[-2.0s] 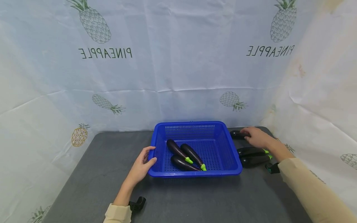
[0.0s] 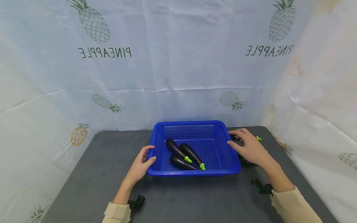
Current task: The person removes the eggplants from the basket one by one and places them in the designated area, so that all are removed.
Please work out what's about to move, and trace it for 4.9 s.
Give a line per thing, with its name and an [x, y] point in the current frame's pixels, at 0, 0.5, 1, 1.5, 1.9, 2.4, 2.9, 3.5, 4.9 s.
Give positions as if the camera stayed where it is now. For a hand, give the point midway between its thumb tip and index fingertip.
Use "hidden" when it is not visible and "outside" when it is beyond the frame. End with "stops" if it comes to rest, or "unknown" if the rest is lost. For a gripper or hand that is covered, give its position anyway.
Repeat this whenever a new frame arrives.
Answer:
left hand: [154, 153] [154, 153] [154, 153] [152, 152] [155, 151] [172, 155] [183, 157] [188, 161] [187, 160]
right hand: [230, 139] [230, 149] [228, 152] stops

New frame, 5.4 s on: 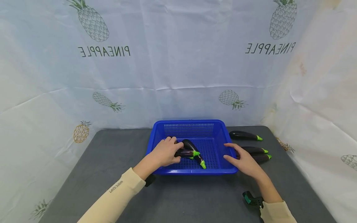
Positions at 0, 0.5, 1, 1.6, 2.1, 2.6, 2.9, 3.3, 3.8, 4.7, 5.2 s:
dark purple eggplant: [183, 153] [175, 150] [160, 143] [140, 137] [133, 137] [132, 143] [133, 146] stops
left hand: [181, 155] [174, 152] [158, 145] [138, 139] [130, 140] [130, 146] [132, 149] [133, 151] [135, 150] [138, 137] [150, 131]

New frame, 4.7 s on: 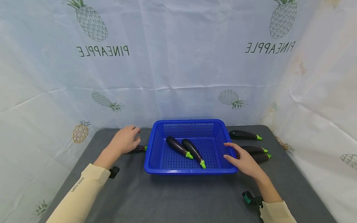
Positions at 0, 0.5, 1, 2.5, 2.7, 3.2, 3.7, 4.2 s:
left hand: [138, 137] [150, 131] [165, 130] [182, 143] [181, 147] [179, 151] [182, 148] [178, 142]

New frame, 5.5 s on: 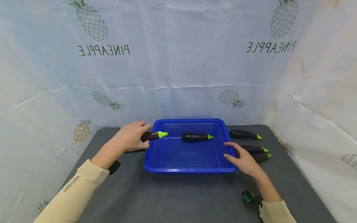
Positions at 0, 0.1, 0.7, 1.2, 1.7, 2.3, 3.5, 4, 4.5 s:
dark purple eggplant: [148, 136] [146, 136] [131, 140] [130, 149] [130, 153] stops
left hand: [146, 139] [143, 140] [129, 143] [128, 151] [130, 154] [132, 156] [137, 137] [152, 129] [168, 123]

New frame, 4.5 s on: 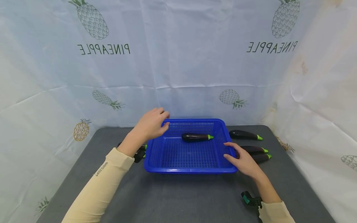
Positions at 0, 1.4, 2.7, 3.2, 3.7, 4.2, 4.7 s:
dark purple eggplant: [196, 137] [196, 137] [198, 144] [196, 141] [192, 143] [184, 146] [173, 144]
left hand: [168, 122] [201, 129] [201, 143] [197, 142] [194, 144] [186, 146] [171, 143]

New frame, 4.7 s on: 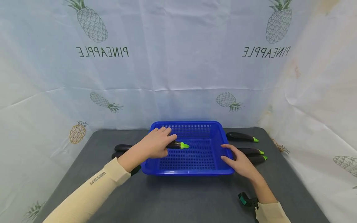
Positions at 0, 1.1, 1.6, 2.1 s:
dark purple eggplant: [171, 145] [135, 146] [125, 151] [126, 163]
left hand: [169, 145] [131, 150] [122, 156] [124, 166]

